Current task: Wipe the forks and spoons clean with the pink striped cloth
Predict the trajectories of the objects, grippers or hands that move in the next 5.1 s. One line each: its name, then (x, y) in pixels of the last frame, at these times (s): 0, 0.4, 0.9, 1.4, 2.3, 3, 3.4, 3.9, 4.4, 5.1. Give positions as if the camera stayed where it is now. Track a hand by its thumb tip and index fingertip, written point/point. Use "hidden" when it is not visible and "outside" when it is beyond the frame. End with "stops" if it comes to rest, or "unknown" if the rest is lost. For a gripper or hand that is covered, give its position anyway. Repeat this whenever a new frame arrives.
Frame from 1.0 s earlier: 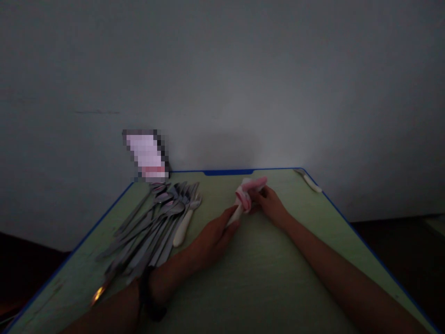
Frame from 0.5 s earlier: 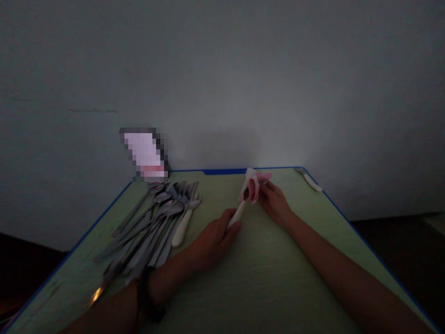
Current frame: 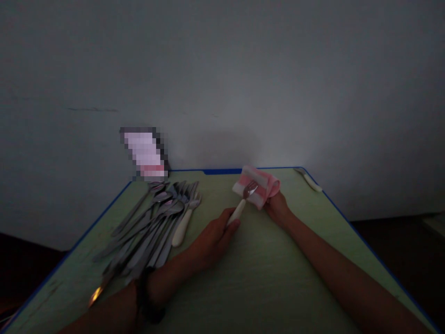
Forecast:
pink striped cloth: (256, 187) (256, 186) (248, 190) (250, 193) (250, 194) (244, 185) (243, 187) stops
left hand: (238, 220)/(242, 214) (235, 215)/(239, 208) (241, 225)/(243, 224) (243, 227)/(242, 233) (243, 229)/(241, 232) (237, 220)/(241, 213) (235, 212)/(238, 223) (234, 211)/(238, 217) (240, 222)/(239, 232) (233, 211)/(236, 200)
right hand: (268, 180)/(253, 177) (264, 182)/(260, 183) (259, 193)/(255, 194) (253, 196)/(251, 191) (252, 194)/(247, 194) (244, 185)/(240, 188) (249, 193)/(245, 189) (252, 179)/(248, 182) (243, 189)/(241, 187) (245, 192)/(242, 187)

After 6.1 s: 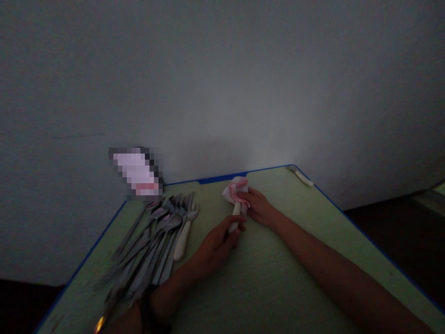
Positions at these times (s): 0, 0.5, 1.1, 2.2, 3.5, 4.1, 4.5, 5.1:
left hand: (239, 231)/(246, 222) (241, 237)/(251, 231) (240, 227)/(239, 231) (243, 233)/(245, 234) (246, 238)/(246, 236) (245, 238)/(246, 236) (246, 237)/(246, 238) (245, 241)/(246, 236)
right hand: (238, 194)/(235, 192) (242, 186)/(238, 189) stops

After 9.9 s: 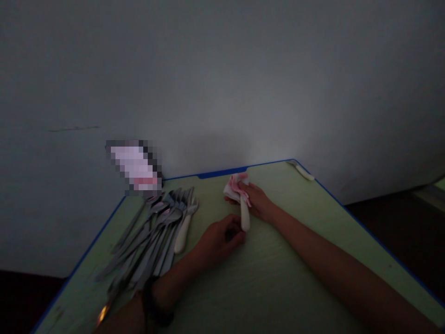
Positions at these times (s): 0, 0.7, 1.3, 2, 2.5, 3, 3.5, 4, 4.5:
fork with white handle: (244, 206) (244, 206) (240, 204) (227, 202) (230, 209) (232, 208) (236, 204) (232, 204) (231, 202)
left hand: (243, 235)/(245, 231) (245, 236)/(245, 231) (243, 228)/(244, 224) (228, 210)/(233, 209) (234, 215)/(237, 220) (234, 214)/(238, 223) (238, 221)/(240, 232) (227, 226)/(238, 220) (231, 227)/(239, 207)
right hand: (238, 183)/(232, 184) (238, 183)/(232, 185) (241, 180)/(234, 180) (243, 189)/(245, 191) (235, 194)/(234, 190) (240, 183)/(235, 192) (238, 192)/(238, 189) (243, 189)/(241, 190) (241, 183)/(237, 187)

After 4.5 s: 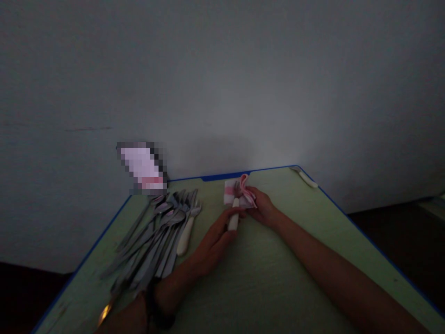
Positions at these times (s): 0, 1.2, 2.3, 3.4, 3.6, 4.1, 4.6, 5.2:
left hand: (234, 230)/(243, 211) (234, 235)/(242, 214) (239, 241)/(250, 216) stops
right hand: (245, 187)/(241, 191) (245, 186)/(241, 188) (260, 176)/(241, 179) (256, 177)/(239, 181) stops

